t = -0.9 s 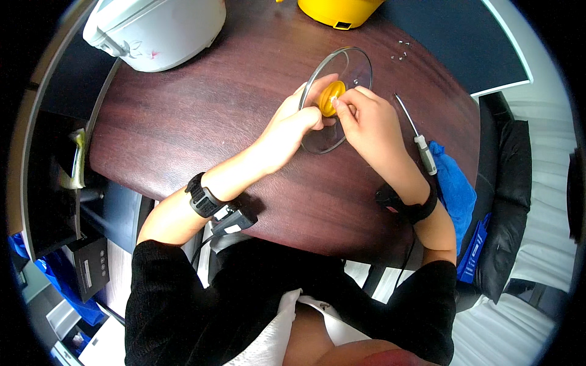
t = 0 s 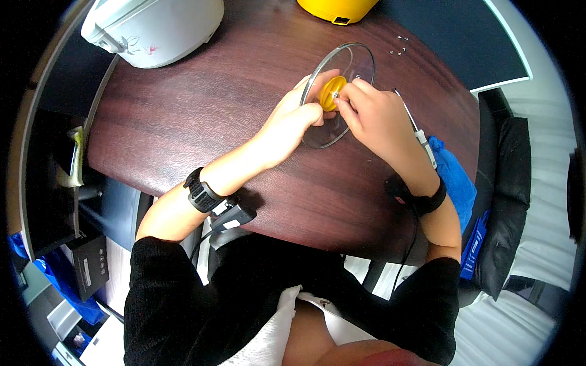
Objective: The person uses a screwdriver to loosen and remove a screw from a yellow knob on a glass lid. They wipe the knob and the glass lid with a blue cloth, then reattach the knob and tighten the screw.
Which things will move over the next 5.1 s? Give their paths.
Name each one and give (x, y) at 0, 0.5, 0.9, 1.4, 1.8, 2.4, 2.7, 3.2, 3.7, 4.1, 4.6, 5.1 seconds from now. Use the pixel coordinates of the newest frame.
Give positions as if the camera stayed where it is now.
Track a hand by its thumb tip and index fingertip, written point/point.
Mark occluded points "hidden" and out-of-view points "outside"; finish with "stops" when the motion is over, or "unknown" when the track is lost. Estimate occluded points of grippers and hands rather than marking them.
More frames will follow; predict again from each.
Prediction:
glass lid with yellow knob: (336, 95) (337, 93) (335, 95) (326, 83) (326, 81) (324, 78) (325, 80) (326, 79) (324, 66) (329, 71) (329, 64) (328, 64)
screwdriver with grey and white handle: (419, 135) (419, 135) (419, 135) (420, 136) (423, 129) (394, 113) (393, 111) (394, 112) (375, 135) (384, 124) (376, 136) (384, 117)
small silver screw: (336, 94) (334, 92) (336, 96) (329, 82) (330, 80) (327, 78) (327, 79) (329, 80) (325, 66) (330, 72) (331, 65) (329, 65)
left hand: (320, 114)/(337, 73) (319, 118)/(339, 68) (313, 104)/(335, 73) (299, 87)/(328, 64) (298, 86)/(329, 63) (299, 88)/(327, 57) (302, 89)/(328, 58) (305, 97)/(327, 58) (306, 100)/(322, 44) (317, 86)/(326, 50) (316, 82)/(324, 46) (317, 79)/(324, 45)
right hand: (338, 103)/(346, 100) (336, 93)/(336, 104) (348, 97)/(343, 115) (420, 143)/(435, 136) (424, 140)/(428, 135) (408, 134)/(418, 121) (409, 133)/(418, 120) (411, 134)/(420, 121) (392, 139)/(377, 166) (394, 143)/(400, 146) (392, 131)/(376, 171) (388, 138)/(402, 140)

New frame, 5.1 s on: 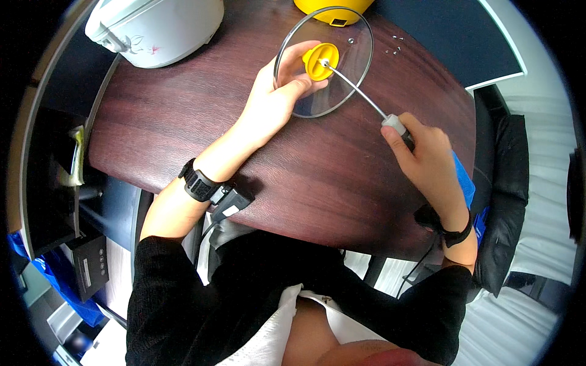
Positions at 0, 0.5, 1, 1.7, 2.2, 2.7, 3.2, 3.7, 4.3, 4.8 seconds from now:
glass lid with yellow knob: (323, 62) (333, 71) (328, 66) (326, 65) (324, 67) (326, 70) (327, 70) (329, 71) (323, 63) (322, 64)
screwdriver with grey and white handle: (378, 111) (387, 120) (365, 134) (368, 130) (370, 118) (382, 114) (386, 114) (385, 113) (367, 121) (380, 115)
small silver screw: (324, 63) (334, 71) (330, 66) (328, 65) (325, 67) (328, 72) (330, 71) (330, 72) (324, 63) (324, 65)
left hand: (313, 76)/(320, 44) (319, 84)/(331, 52) (313, 84)/(324, 48) (309, 86)/(322, 47) (309, 81)/(321, 48) (310, 86)/(323, 51) (311, 85)/(324, 51) (313, 88)/(326, 53) (304, 84)/(317, 44) (309, 78)/(317, 46)
right hand: (383, 131)/(396, 134) (394, 138)/(405, 146) (381, 132)/(359, 164) (375, 130)/(367, 160) (374, 132)/(381, 145) (389, 134)/(400, 131) (394, 133)/(405, 129) (393, 133)/(406, 129) (384, 119)/(368, 151) (387, 132)/(394, 137)

